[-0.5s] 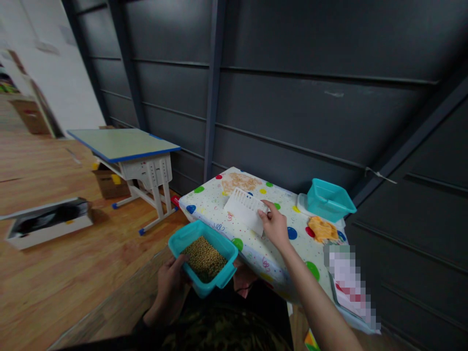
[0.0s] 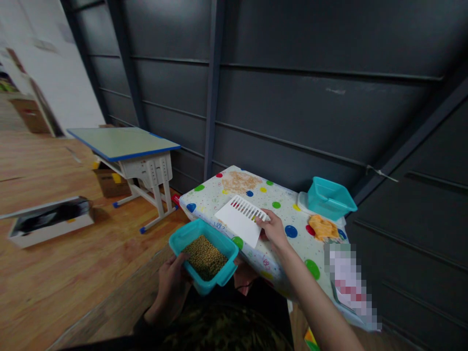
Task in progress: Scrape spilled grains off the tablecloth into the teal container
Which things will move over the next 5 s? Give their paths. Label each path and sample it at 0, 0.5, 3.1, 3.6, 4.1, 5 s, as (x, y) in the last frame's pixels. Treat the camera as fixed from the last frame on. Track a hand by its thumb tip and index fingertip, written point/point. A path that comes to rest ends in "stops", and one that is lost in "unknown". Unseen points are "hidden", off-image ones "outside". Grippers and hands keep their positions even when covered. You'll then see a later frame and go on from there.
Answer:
white slotted plastic scraper: (241, 219) (254, 205) (264, 204) (257, 206) (255, 207) (246, 215)
right hand: (254, 219)/(255, 213) (264, 205)/(266, 200) (274, 203)/(277, 200) (268, 206)/(269, 198) (266, 208)/(267, 200) unknown

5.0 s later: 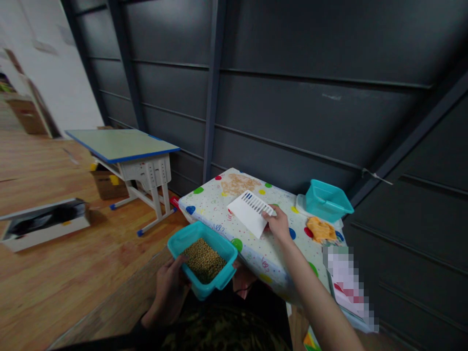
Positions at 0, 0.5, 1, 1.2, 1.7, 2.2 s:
white slotted plastic scraper: (245, 217) (240, 222) (264, 207) (267, 211) (259, 215) (253, 221)

